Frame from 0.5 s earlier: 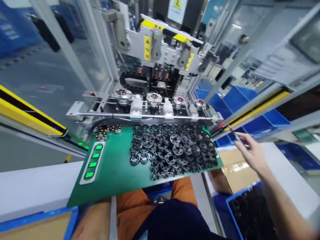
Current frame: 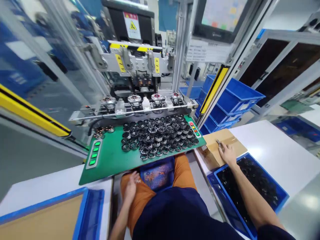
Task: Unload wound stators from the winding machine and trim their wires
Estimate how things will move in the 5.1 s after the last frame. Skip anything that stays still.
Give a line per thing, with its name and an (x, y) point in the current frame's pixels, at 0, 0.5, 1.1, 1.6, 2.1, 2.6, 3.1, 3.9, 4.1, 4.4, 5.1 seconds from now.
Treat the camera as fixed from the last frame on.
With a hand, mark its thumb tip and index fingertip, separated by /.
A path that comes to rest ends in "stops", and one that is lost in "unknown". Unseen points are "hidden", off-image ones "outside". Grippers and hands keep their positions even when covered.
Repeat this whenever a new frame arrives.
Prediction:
copper-wound stator: (108, 99) (108, 99) (107, 98) (108, 97) (107, 141) (100, 143) stops
copper-wound stator: (134, 97) (134, 97) (133, 96) (122, 109) (108, 126) (107, 139) stops
red-wound stator: (157, 96) (157, 96) (157, 96) (157, 96) (157, 96) (157, 96) (157, 96) (156, 96) (156, 96) (154, 87) (87, 149)
red-wound stator: (176, 95) (176, 95) (176, 95) (176, 95) (176, 95) (176, 95) (176, 95) (174, 97) (174, 96) (175, 86) (102, 145)
left hand: (147, 170)/(147, 172) (102, 144)/(108, 131) (110, 104)/(105, 101) (110, 98)/(102, 96) (107, 145)/(102, 146) (101, 147)/(105, 143) (117, 113)/(117, 109) (159, 97)/(153, 101) (159, 98)/(154, 101) (158, 90)/(153, 90) (93, 152)/(89, 156)
right hand: (219, 147)/(220, 144) (205, 111)/(203, 107) (132, 103)/(135, 100) unknown

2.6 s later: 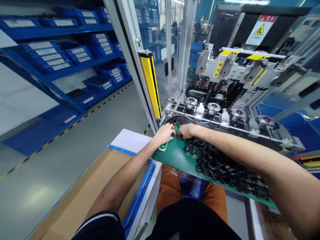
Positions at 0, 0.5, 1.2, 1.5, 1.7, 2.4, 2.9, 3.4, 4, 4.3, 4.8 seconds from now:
red-wound stator: (239, 112) (239, 112) (236, 112) (237, 112) (244, 103) (168, 137) (173, 139) stops
red-wound stator: (266, 119) (266, 119) (258, 119) (260, 119) (273, 110) (179, 141) stops
black unwound stator core: hidden hidden hidden hidden hidden hidden hidden (190, 142) (179, 147) (168, 159) (167, 156)
black unwound stator core: hidden hidden hidden hidden hidden hidden hidden (205, 141) (201, 150) (196, 165) (179, 160)
left hand: (172, 138)/(175, 135) (203, 121)/(204, 117) (240, 114)/(229, 115) (241, 116)/(231, 115) (248, 107)/(239, 106) (170, 142)/(166, 142) (174, 144)/(173, 143) (192, 144)/(193, 139) (182, 154)/(176, 141) (171, 166)/(169, 150) (169, 161)/(172, 152)
right hand: (182, 141)/(181, 136) (258, 115)/(253, 112) (257, 128)/(258, 128) (257, 127)/(263, 129) (267, 114)/(285, 124) (185, 148)/(185, 148) (189, 141)/(189, 138) (200, 144)/(200, 142) (196, 159)/(204, 154) (193, 176)/(195, 158) (177, 163)/(177, 157)

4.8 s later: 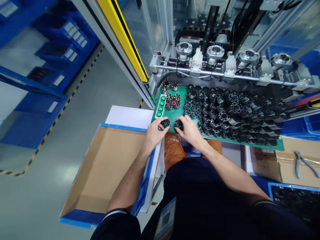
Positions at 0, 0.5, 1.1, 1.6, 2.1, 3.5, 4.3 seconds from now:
black unwound stator core: (165, 123) (163, 122) (164, 122) (162, 126) (159, 98) (184, 42) (184, 50)
black unwound stator core: (178, 125) (178, 123) (179, 128) (178, 127) (200, 93) (216, 46) (215, 49)
left hand: (168, 128)/(169, 119) (168, 126)/(166, 120) (169, 123)/(166, 117) (168, 126)/(165, 119) (165, 103)/(160, 93) (181, 51)/(184, 40) (187, 60)/(186, 46)
right hand: (177, 128)/(175, 122) (177, 127)/(175, 121) (175, 129)/(175, 122) (176, 127)/(175, 122) (194, 102)/(192, 90) (215, 54)/(212, 46) (210, 55)/(212, 47)

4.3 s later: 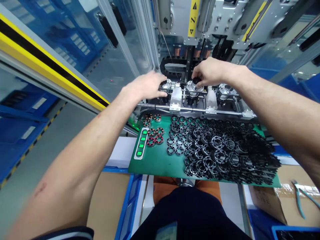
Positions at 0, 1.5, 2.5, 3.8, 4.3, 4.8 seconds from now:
black unwound stator core: hidden hidden (168, 132) (137, 173) (143, 173) (155, 159)
black unwound stator core: hidden hidden hidden (166, 167) (161, 170) (200, 200)
left hand: (168, 93)/(166, 79) (168, 93)/(166, 80) (173, 133)/(171, 131) (143, 175)/(140, 165) (147, 173)/(144, 166) (164, 166)/(157, 150)
right hand: (191, 87)/(193, 78) (193, 103)/(191, 81) (184, 132)/(179, 121) (162, 172)/(160, 162) (158, 172)/(156, 165) (199, 210)/(198, 201)

